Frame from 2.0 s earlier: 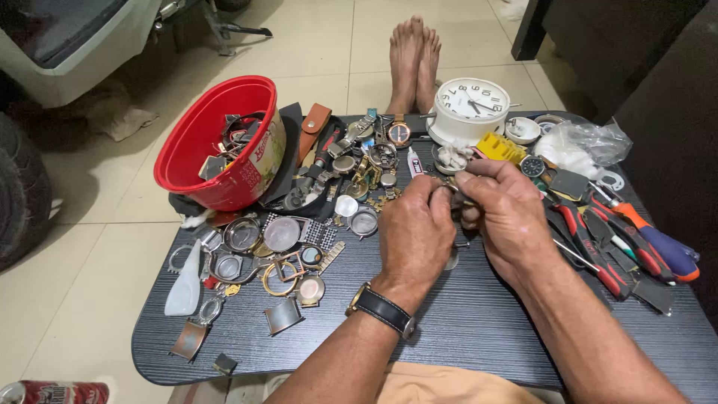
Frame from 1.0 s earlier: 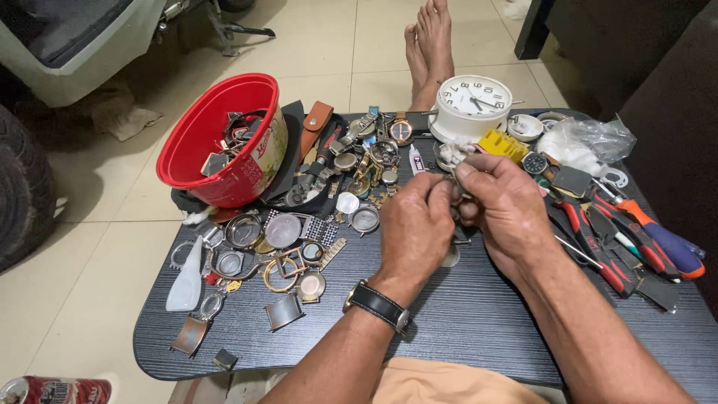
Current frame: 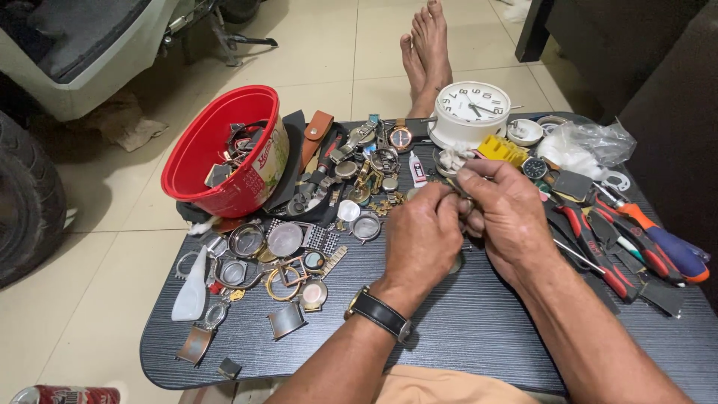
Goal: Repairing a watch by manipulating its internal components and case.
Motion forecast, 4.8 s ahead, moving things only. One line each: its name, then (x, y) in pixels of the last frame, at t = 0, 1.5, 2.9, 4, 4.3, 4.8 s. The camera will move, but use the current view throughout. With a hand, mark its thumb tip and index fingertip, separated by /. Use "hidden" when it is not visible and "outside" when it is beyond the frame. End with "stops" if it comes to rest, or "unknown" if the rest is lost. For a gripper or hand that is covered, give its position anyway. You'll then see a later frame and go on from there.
metal watch case: (461, 203) (456, 195) (447, 188) (453, 191) (449, 197) (448, 188)
left hand: (447, 200)/(461, 198) (440, 194)/(450, 192) (433, 184)/(439, 178) (431, 190)/(438, 188) (429, 192)/(435, 190) (443, 204)/(445, 171)
right hand: (461, 170)/(465, 163) (456, 175)/(462, 165) (449, 171)/(453, 164) (460, 172)/(465, 164) (448, 177)/(453, 169) (450, 176)/(457, 172)

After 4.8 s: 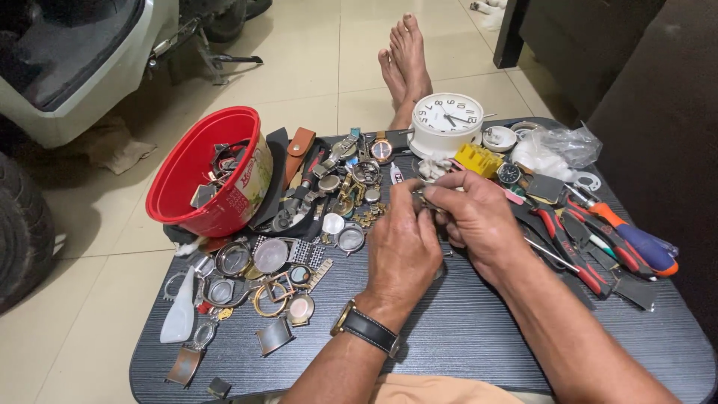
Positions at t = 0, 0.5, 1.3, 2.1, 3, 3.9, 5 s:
metal watch case: (426, 200) (417, 208) (427, 215) (425, 218) (433, 217) (424, 215) (426, 214)
small folded sandpaper piece: (426, 193) (425, 205) (432, 205) (428, 205) (431, 201) (427, 209) (428, 201)
left hand: (421, 215)/(421, 184) (411, 218)/(393, 174) (413, 210)/(419, 206) (405, 209)/(415, 210) (415, 219)/(425, 213) stops
right hand: (428, 188)/(435, 183) (419, 200)/(424, 185) (430, 195)/(432, 187) (432, 192)/(432, 185) (435, 190)/(438, 184) (424, 197)/(432, 187) (431, 191)/(438, 182)

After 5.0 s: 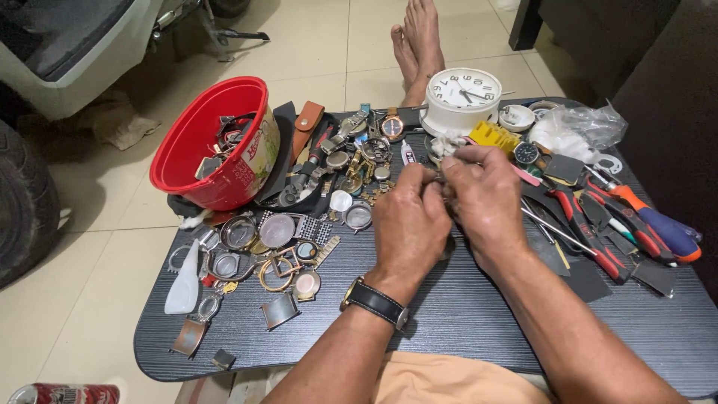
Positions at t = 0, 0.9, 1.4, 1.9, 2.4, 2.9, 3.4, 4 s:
metal watch case: (442, 185) (446, 188) (447, 184) (440, 188) (444, 185) (434, 184) (423, 176) (432, 181)
left hand: (432, 190)/(439, 182) (428, 181)/(439, 185) (432, 180)/(444, 174) (421, 180)/(434, 174) (424, 180)/(431, 177) (421, 182)/(426, 170) (415, 176)/(421, 175) (419, 176)/(427, 178)
right hand: (448, 162)/(455, 153) (451, 159)/(456, 148) (449, 155)/(453, 150) (456, 158)/(453, 152) (453, 160)/(455, 152) (439, 167)/(444, 157) (464, 145)/(444, 152) (442, 166)/(437, 153)

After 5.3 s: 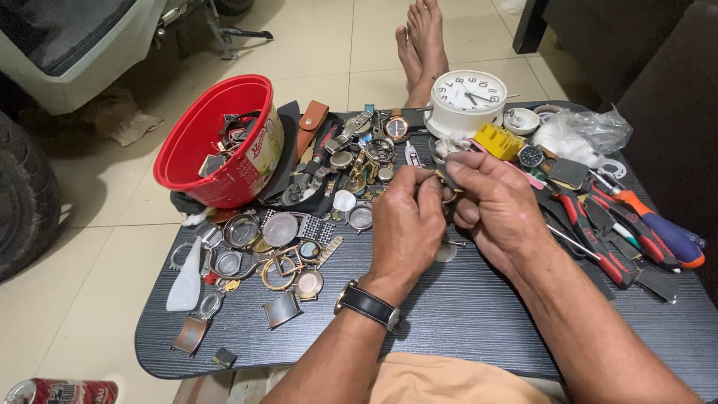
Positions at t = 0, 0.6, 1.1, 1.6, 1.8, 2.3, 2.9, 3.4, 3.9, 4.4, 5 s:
left hand: (430, 184)/(440, 183) (414, 180)/(425, 177) (428, 184)/(439, 188) (421, 179)/(432, 180) (434, 184)/(445, 181) (428, 181)/(427, 165) (428, 185)/(439, 190) (422, 181)/(434, 186) (430, 183)/(442, 184) (436, 182)/(434, 167) (433, 188)/(437, 181)
right hand: (455, 163)/(449, 155) (442, 172)/(446, 159) (454, 164)/(457, 151) (444, 174)/(448, 161) (455, 167)/(456, 158) (450, 169)/(451, 158) (457, 164)/(459, 155) (445, 174)/(448, 157) (460, 162)/(460, 156) (456, 168)/(456, 161) (461, 165)/(466, 160)

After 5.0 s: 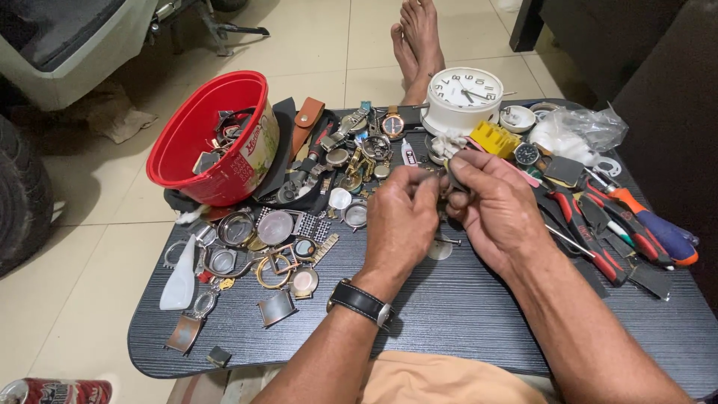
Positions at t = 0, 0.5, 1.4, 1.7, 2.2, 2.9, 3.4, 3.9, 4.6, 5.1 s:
small folded sandpaper piece: (453, 177) (446, 189) (447, 177) (447, 175) (451, 179) (452, 178) (438, 190) (441, 181) (447, 174) (436, 189)
left hand: (427, 185)/(431, 177) (421, 181)/(434, 187) (431, 186)/(426, 164) (432, 187)/(427, 161) (428, 180)/(421, 152) (428, 183)/(419, 148) (421, 186)/(432, 178) (418, 186)/(432, 179) (435, 187)/(446, 187) (411, 176)/(424, 182)
right hand: (455, 161)/(460, 156) (440, 172)/(445, 162) (449, 164)/(453, 155) (451, 167)/(453, 160) (456, 170)/(450, 162) (456, 165)/(452, 158) (436, 177)/(445, 160) (445, 162)/(453, 155) (450, 157)/(455, 157) (434, 173)/(444, 162)

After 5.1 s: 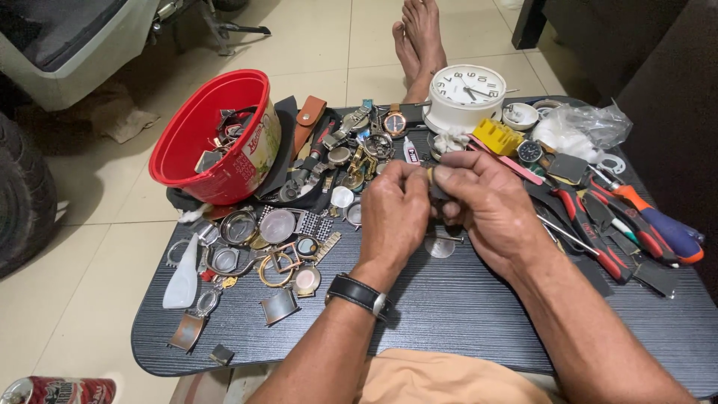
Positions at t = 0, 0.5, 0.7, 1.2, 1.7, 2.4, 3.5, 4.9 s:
small folded sandpaper piece: (438, 186) (444, 173) (452, 166) (447, 180) (433, 185) (437, 182) stops
left hand: (412, 173)/(426, 180) (431, 185)/(446, 187) (422, 178)/(434, 180) (419, 181)/(430, 182) (413, 183)/(422, 178) (416, 183)/(430, 176) (417, 186)/(430, 173) (414, 173)/(427, 172)
right hand: (436, 171)/(445, 159) (443, 159)/(450, 152) (461, 148)/(463, 149) (449, 159)/(445, 150) (433, 172)/(441, 159) (432, 168)/(443, 156) stops

